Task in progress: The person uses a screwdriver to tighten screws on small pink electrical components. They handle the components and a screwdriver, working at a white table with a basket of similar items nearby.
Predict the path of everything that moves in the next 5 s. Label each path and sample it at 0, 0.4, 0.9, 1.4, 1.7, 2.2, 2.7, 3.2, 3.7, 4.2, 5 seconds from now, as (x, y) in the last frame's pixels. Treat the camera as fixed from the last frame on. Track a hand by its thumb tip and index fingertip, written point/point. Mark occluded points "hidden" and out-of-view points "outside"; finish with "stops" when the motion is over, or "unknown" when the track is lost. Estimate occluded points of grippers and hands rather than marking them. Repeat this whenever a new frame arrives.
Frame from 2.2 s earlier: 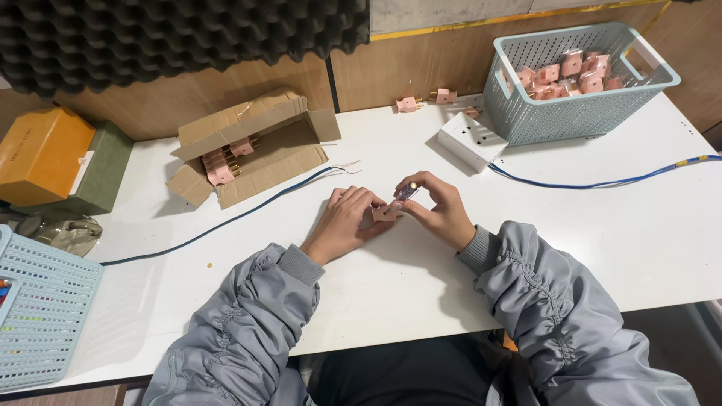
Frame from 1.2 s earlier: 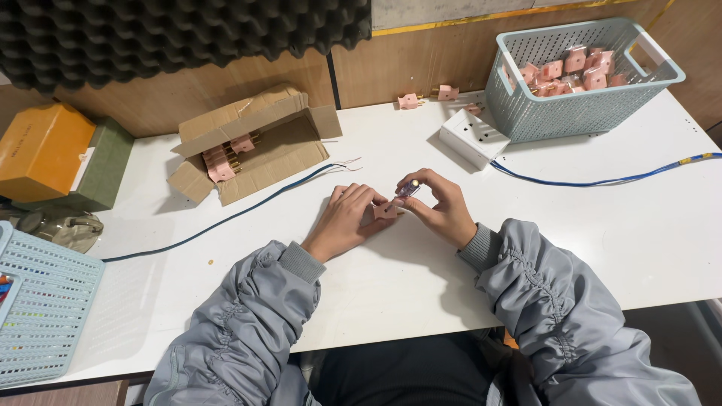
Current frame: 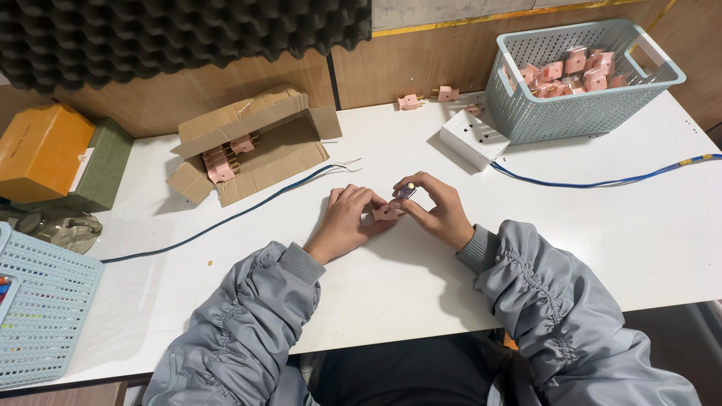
right hand: (397, 202)/(398, 187) (393, 200)/(392, 176) (386, 190)/(381, 167) (391, 193)/(382, 173) stops

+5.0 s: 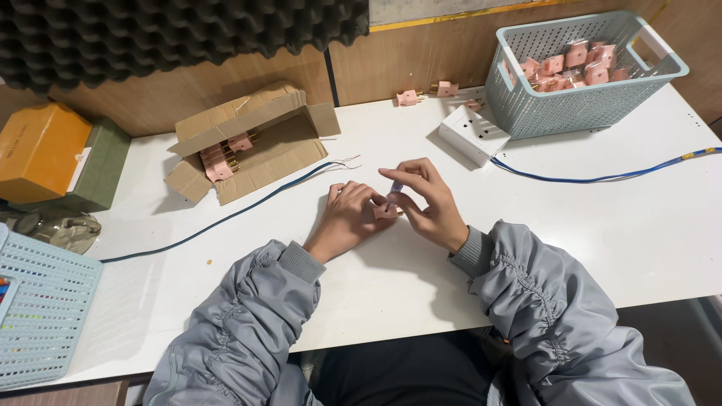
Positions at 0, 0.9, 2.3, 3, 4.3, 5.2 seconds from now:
clear-handled screwdriver: (395, 189) (428, 169) (412, 216) (410, 199) (432, 158) (414, 182)
pink plug body with brass pins: (386, 212) (384, 205) (335, 158) (339, 160) (385, 200) (389, 210)
pink plug cover: (385, 210) (383, 203) (335, 158) (339, 160) (385, 197) (387, 208)
small dark screw: hidden hidden (386, 223) (382, 201) (401, 180) (401, 180)
left hand: (394, 221)/(382, 205) (390, 212)/(382, 203) (337, 166)/(324, 150) (341, 168)/(329, 150) (378, 206)/(382, 193) (393, 223)/(387, 198)
right hand: (393, 193)/(384, 168) (442, 159)/(447, 132) (425, 212)/(420, 204) (418, 200)/(419, 191) (437, 157)/(439, 148) (423, 174)/(415, 165)

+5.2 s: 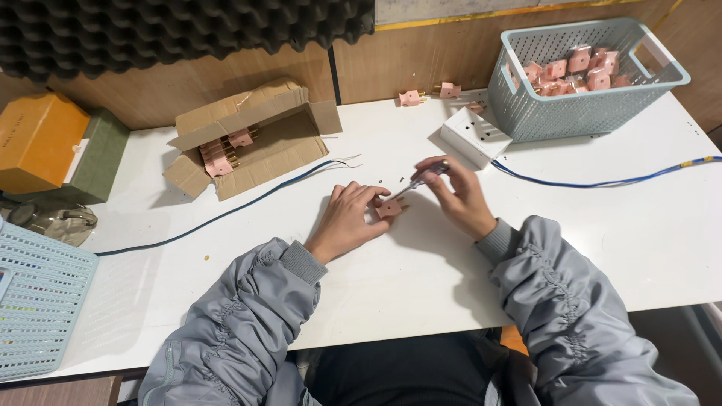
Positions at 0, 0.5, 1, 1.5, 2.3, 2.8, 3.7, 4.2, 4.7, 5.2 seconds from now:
clear-handled screwdriver: (416, 182) (394, 209) (403, 208) (435, 168) (427, 175) (426, 177) (436, 162) (415, 170) (413, 172) (429, 166)
pink plug cover: (388, 208) (382, 208) (383, 207) (387, 201) (388, 199) (389, 198) (360, 184) stops
left hand: (393, 222)/(388, 197) (393, 220)/(389, 204) (393, 221)/(390, 201) (391, 214)/(390, 192) (390, 212)/(389, 192) (391, 213)/(389, 193) (356, 182)/(351, 177) (383, 200)/(373, 189) (379, 202)/(375, 192) (387, 213)/(384, 194)
right hand: (425, 174)/(418, 165) (390, 218)/(381, 212) (397, 215)/(388, 209) (443, 153)/(436, 151) (427, 163)/(428, 159) (424, 161)/(427, 163) (441, 150)/(441, 150) (413, 167)/(418, 160) (408, 169)/(413, 163) (428, 159)/(432, 154)

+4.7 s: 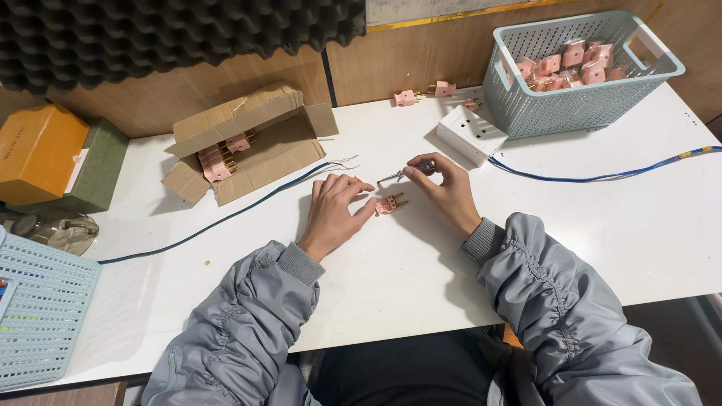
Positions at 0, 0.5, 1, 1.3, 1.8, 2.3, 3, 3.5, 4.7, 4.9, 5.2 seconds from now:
clear-handled screwdriver: (408, 171) (424, 165) (423, 170) (414, 185) (411, 185) (410, 186) (410, 188) (404, 189) stops
left hand: (376, 202)/(372, 192) (384, 213)/(381, 195) (394, 220)/(388, 208) (397, 224)/(391, 211) (397, 225)/(388, 214) (399, 225)/(387, 215) (400, 225)/(388, 214) (401, 224)/(389, 214) (398, 225)/(391, 214) stops
right hand: (404, 169)/(408, 163) (423, 158)/(427, 154) (424, 167)/(422, 148) (411, 184)/(409, 160) (405, 187)/(404, 164) (405, 188)/(402, 165) (404, 188)/(401, 165) (402, 193)/(406, 155) (405, 184)/(392, 166) (400, 190)/(394, 171) (400, 190)/(393, 172)

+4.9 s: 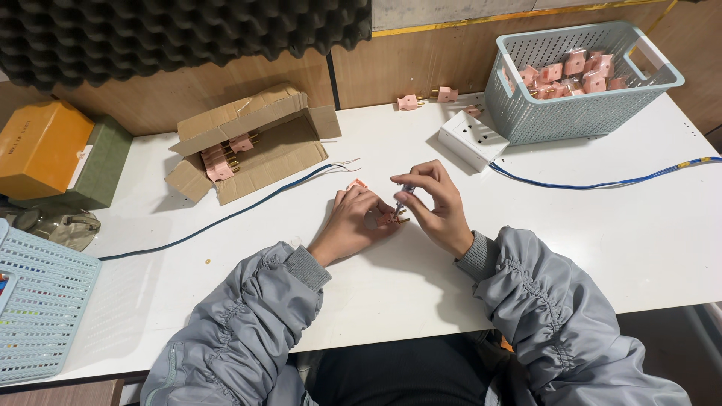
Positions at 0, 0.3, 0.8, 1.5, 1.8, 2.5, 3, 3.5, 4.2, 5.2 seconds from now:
clear-handled screwdriver: (404, 195) (403, 196) (402, 196) (405, 197) (403, 196) (403, 194) (412, 189) (435, 171) (433, 171) (426, 177)
left hand: (399, 228)/(392, 216) (396, 227)/(391, 216) (396, 227)/(392, 216) (397, 230)/(393, 214) (395, 228)/(393, 213) (393, 229)/(393, 210) (393, 226)/(391, 208) (349, 188)/(341, 179) (349, 186)/(344, 174) (363, 198)/(355, 185)
right hand: (401, 193)/(396, 174) (402, 193)/(395, 175) (410, 190)/(397, 168) (404, 194)/(401, 171) (404, 194)/(401, 170) (403, 193)/(399, 168) (412, 185)/(416, 158) (443, 160)/(453, 135) (441, 161)/(450, 135) (429, 167)/(440, 138)

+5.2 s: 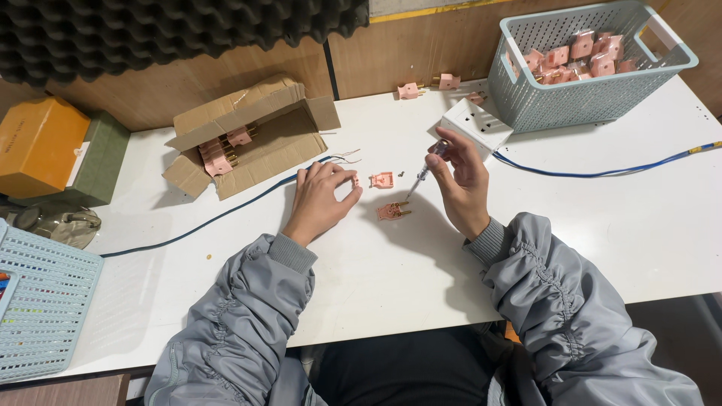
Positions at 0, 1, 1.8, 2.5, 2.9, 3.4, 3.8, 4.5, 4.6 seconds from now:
clear-handled screwdriver: (426, 168) (413, 177) (405, 179) (404, 178) (403, 181) (403, 182) (405, 180) (405, 185) (404, 187)
left hand: (362, 190)/(355, 178) (403, 222)/(391, 203) stops
right hand: (430, 158)/(441, 128) (408, 174)/(419, 156) (406, 176)/(406, 146) (405, 179)/(401, 150) (415, 174)/(403, 149) (409, 180)/(400, 150) (409, 178)/(407, 147) (401, 186)/(400, 161) (401, 187)/(400, 161)

